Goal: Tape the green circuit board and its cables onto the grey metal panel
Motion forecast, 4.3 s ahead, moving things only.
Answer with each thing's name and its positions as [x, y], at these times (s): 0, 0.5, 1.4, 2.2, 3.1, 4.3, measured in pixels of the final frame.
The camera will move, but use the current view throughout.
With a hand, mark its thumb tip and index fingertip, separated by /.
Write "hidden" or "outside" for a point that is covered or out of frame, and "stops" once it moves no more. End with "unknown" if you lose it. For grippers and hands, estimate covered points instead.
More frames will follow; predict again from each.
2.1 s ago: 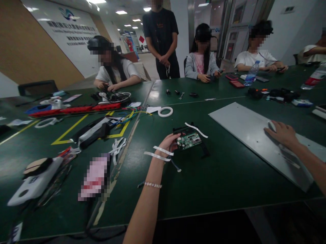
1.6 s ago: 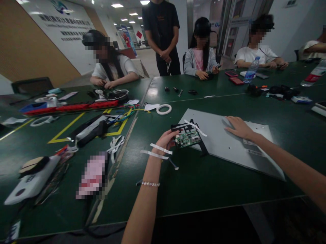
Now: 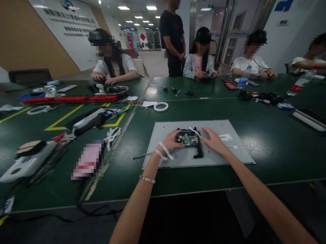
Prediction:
white tape strip: [166, 150] [168, 151] [178, 146] [177, 145] [180, 145] [181, 144]
white tape strip: [161, 155] [163, 155] [172, 149] [172, 148] [176, 148] [179, 149]
left hand: [184, 145]/[183, 132] [184, 145]/[183, 132] [195, 138]/[193, 131] [189, 129]/[190, 124] [190, 131]/[194, 128] [191, 133]/[193, 127]
right hand: [202, 137]/[200, 128] [201, 138]/[201, 134] [211, 132]/[207, 130] [206, 137]/[203, 137] [205, 139]/[202, 140] [205, 150]/[200, 137]

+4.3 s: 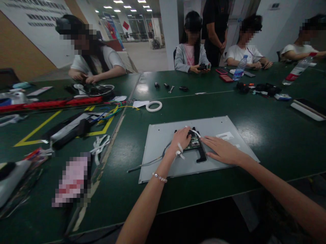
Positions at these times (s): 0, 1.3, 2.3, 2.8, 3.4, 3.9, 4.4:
white tape strip: [180, 148] [171, 148] [166, 153] [168, 152] [180, 158] [203, 148] [203, 147]
white tape strip: [179, 154] [164, 153] [160, 158] [162, 159] [169, 164] [172, 175] [189, 174]
left hand: [190, 135]/[192, 129] [185, 131]/[186, 124] [185, 148]/[179, 128] [186, 137]/[178, 123] [182, 130]/[177, 118] [198, 145]/[201, 146] [200, 148]/[200, 152]
right hand: [208, 155]/[201, 140] [211, 152]/[205, 141] [216, 153]/[209, 142] [217, 144]/[211, 140] [194, 155]/[195, 160] [209, 144]/[210, 148] [207, 145]/[211, 149]

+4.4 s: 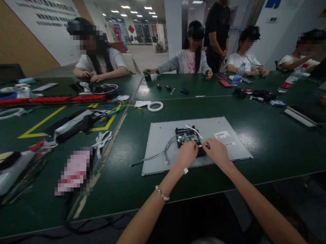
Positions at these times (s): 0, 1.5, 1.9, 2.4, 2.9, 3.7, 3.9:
white tape strip: [185, 170] [171, 162] [172, 152] [175, 140] [165, 135] [165, 140] [164, 146]
left hand: [197, 146]/[197, 150] [186, 131]/[185, 140] [168, 133]/[169, 138] [165, 157]/[169, 147] [162, 155]/[166, 145] [162, 156]/[164, 140] [161, 155]/[163, 140]
right hand: [204, 144]/[208, 148] [179, 162]/[178, 161] [181, 162]/[179, 160] [182, 148]/[179, 144] [172, 144]/[166, 142] [171, 147]/[167, 143] [171, 149]/[169, 146]

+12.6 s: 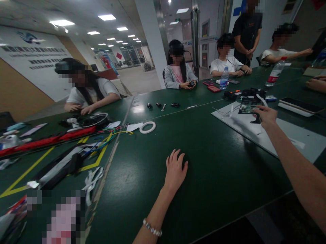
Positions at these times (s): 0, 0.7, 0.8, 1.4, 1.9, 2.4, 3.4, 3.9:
green circuit board with black bracket and cables: [250, 106] [231, 116] [223, 126] [174, 167] [175, 164] [175, 165] [176, 167] [171, 172]
white tape strip: hidden hidden hidden [252, 132] [252, 131] [251, 130] [258, 134] [158, 181]
white tape strip: [232, 110] [212, 125] [205, 137] [167, 199] stops
left hand: [186, 162]/[186, 154] [183, 160]/[183, 151] [181, 157]/[180, 149] [170, 154]/[166, 146] [177, 159]/[175, 150] [177, 158]/[174, 150] [178, 160]/[176, 152] [177, 162]/[175, 152]
right hand: [253, 108]/[256, 105] [240, 118]/[241, 115] [231, 126]/[231, 123] [179, 163]/[175, 161] [234, 130]/[233, 127] [256, 131]/[257, 130] [261, 130]/[259, 130] [172, 170]/[167, 158]

